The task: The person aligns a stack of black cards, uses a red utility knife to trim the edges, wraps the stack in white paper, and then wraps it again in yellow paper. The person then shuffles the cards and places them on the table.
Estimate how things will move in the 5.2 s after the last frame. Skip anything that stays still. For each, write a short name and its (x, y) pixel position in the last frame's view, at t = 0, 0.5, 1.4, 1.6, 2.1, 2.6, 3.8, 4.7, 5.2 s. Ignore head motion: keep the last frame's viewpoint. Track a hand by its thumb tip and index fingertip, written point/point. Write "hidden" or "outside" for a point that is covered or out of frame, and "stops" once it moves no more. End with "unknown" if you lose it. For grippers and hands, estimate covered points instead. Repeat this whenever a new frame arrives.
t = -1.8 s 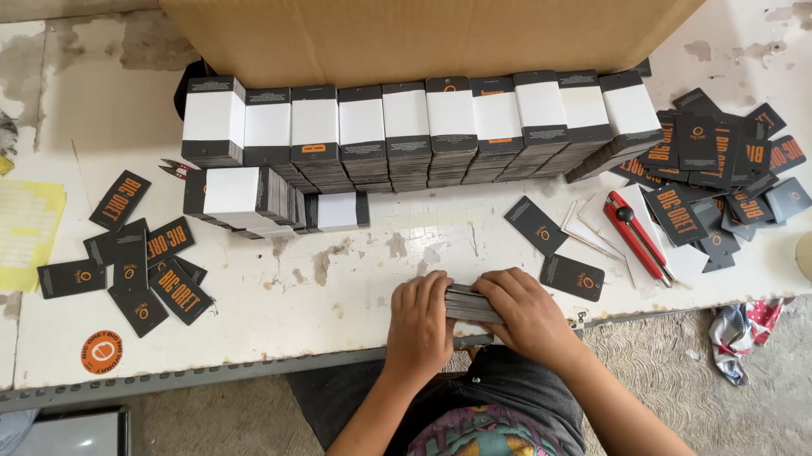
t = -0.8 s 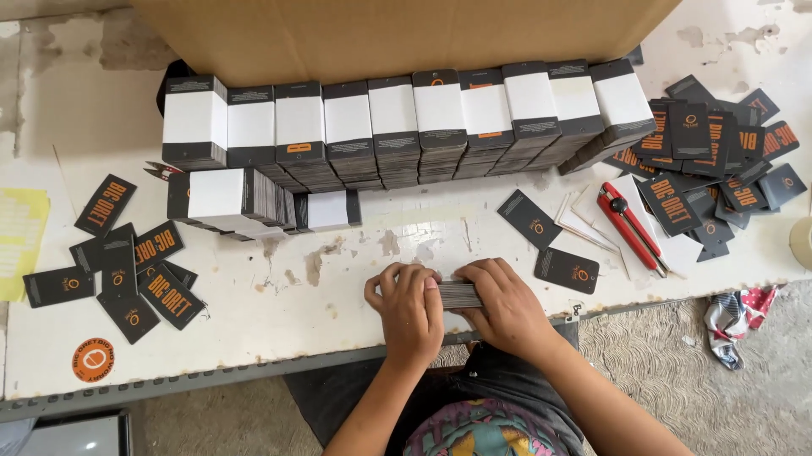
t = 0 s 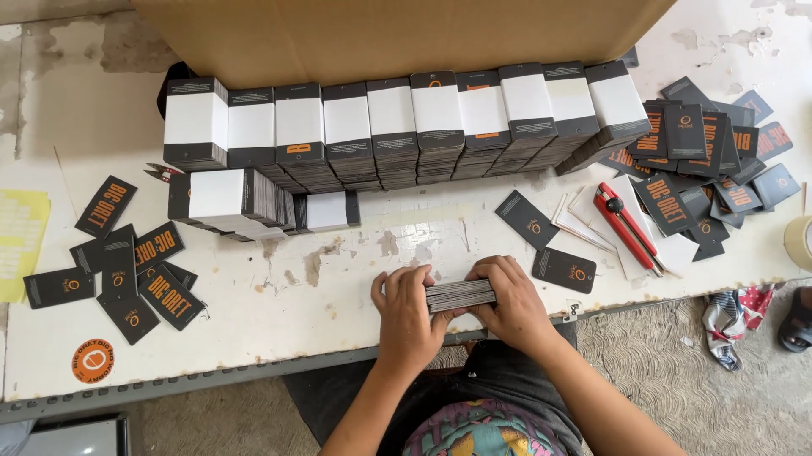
black card with orange logo: (527, 219) (527, 219) (527, 219) (527, 219) (527, 219) (527, 219) (511, 259) (489, 282) (484, 290)
left hand: (465, 309)/(433, 274) (465, 305)/(417, 258) (448, 307)/(438, 287) (443, 307)/(437, 288) (431, 285)/(437, 288) (469, 306)/(460, 273) (463, 307)/(450, 285) (464, 307)/(449, 285) (463, 305)/(443, 262)
right hand: (460, 306)/(473, 281) (467, 300)/(475, 278) (466, 334)/(479, 256) (488, 283)/(464, 270) (469, 276)/(460, 281) (472, 276)/(462, 279) (530, 261)/(535, 226) (504, 292)/(504, 281) (494, 301)/(499, 285)

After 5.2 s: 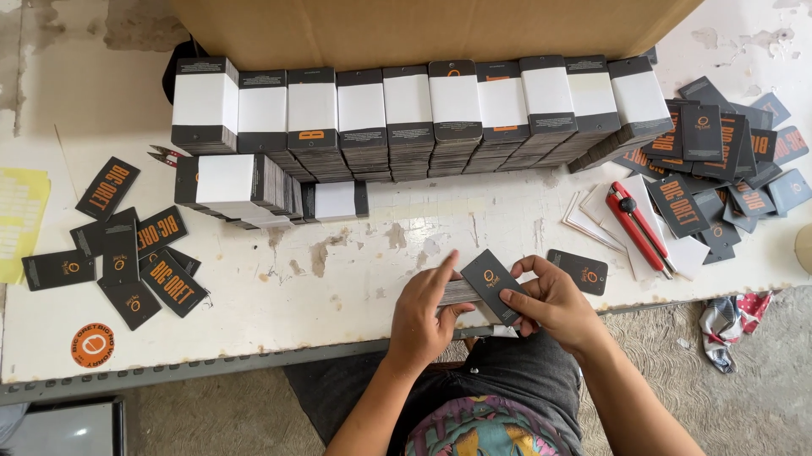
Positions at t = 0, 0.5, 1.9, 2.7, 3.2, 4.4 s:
black card with orange logo: (495, 286) (495, 286) (478, 291) (476, 274) (498, 256) (468, 281)
left hand: (474, 301)/(456, 257) (470, 302)/(472, 271) (465, 302)/(448, 269) (474, 309)/(445, 267) (475, 311)/(449, 282) (475, 314)/(449, 282)
right hand: (504, 298)/(510, 282) (506, 297)/(519, 283) (491, 307)/(481, 295) (503, 272)/(495, 266) (515, 266)/(506, 255) (504, 297)/(502, 274)

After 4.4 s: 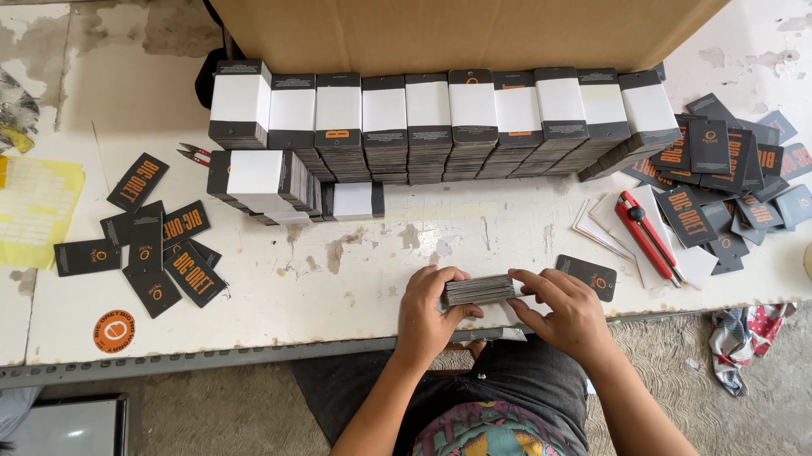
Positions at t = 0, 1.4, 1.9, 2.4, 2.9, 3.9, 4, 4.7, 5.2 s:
left hand: (485, 312)/(461, 280) (492, 309)/(462, 276) (468, 302)/(442, 266) (444, 311)/(413, 244) (459, 269)/(467, 247) (446, 270)/(456, 242) (446, 267)/(456, 246) (458, 266)/(464, 244) (468, 264)/(473, 254)
right hand: (514, 297)/(513, 274) (493, 298)/(503, 273) (480, 299)/(501, 276) (489, 296)/(502, 275) (510, 303)/(498, 265) (506, 264)/(484, 270) (506, 262)/(485, 270) (507, 266)/(488, 275) (506, 265)/(490, 277)

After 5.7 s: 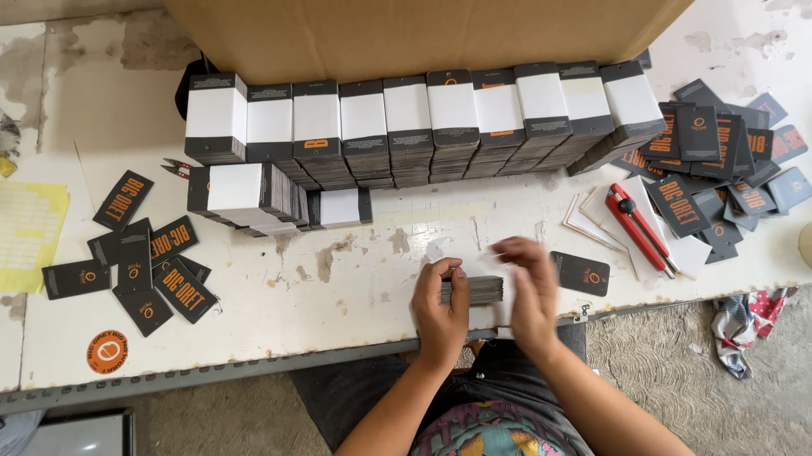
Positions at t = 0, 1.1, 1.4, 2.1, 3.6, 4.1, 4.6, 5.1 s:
black card with orange logo: (697, 133) (663, 156) (645, 248) (507, 264) (462, 286) hidden hidden hidden
left hand: (454, 269)/(460, 264) (457, 276)/(460, 271) (455, 275)/(460, 270) (448, 276)/(459, 266) (431, 288)/(447, 257) (426, 284)/(439, 258) (451, 277)/(462, 265) (441, 280)/(458, 262)
right hand: (519, 264)/(503, 254) (654, 179)/(670, 151) (701, 250)/(671, 252) (504, 254)/(516, 235) (474, 307)/(472, 280) (470, 306)/(469, 280) (476, 300)/(487, 265) (487, 304)/(478, 280)

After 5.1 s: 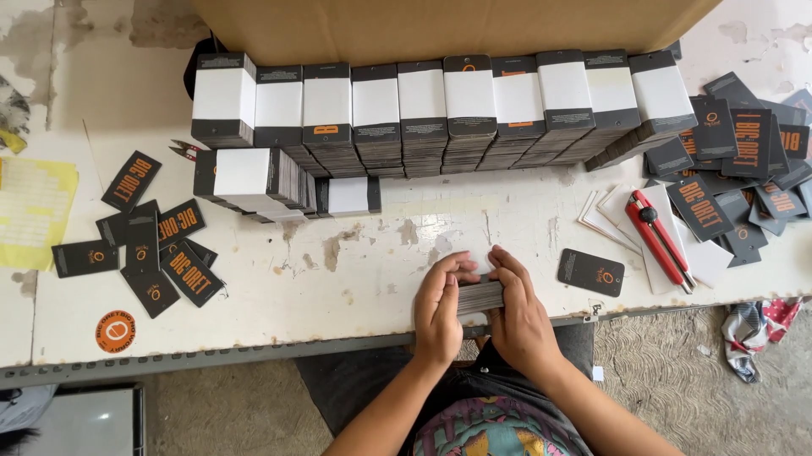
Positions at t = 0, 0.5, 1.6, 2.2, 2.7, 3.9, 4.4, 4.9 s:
left hand: (451, 275)/(469, 257) (446, 271)/(470, 260) (464, 301)/(462, 267) (440, 267)/(457, 246) (432, 268)/(452, 244) (491, 308)/(464, 252) (461, 304)/(451, 277) (456, 304)/(448, 283)
right hand: (497, 300)/(488, 276) (485, 300)/(484, 275) (483, 299)/(481, 265) (520, 289)/(502, 246) (497, 274)/(488, 242) (480, 297)/(483, 276) stops

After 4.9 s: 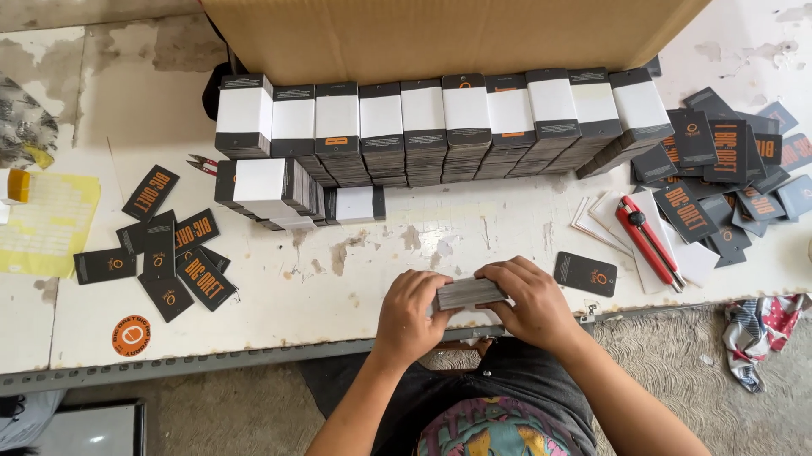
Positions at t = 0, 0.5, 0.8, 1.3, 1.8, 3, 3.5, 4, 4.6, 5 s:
red utility knife: (650, 242) (650, 242) (650, 242) (650, 242) (641, 251) (513, 294) (511, 289) stops
left hand: (458, 305)/(450, 285) (447, 301)/(465, 272) (450, 291)/(470, 276) (447, 293)/(465, 280) (443, 299)/(464, 281) (448, 292)/(468, 275) (445, 295)/(468, 276) (447, 298)/(469, 276) (448, 293)/(468, 274) (457, 292)/(467, 273)
right hand: (476, 301)/(480, 277) (474, 301)/(480, 278) (474, 303)/(480, 273) (592, 252)/(608, 230) (624, 264)/(653, 261) (514, 304)/(500, 294) (513, 300)/(499, 291) (523, 284)/(509, 264) (519, 301)/(512, 268) (516, 304)/(510, 267)

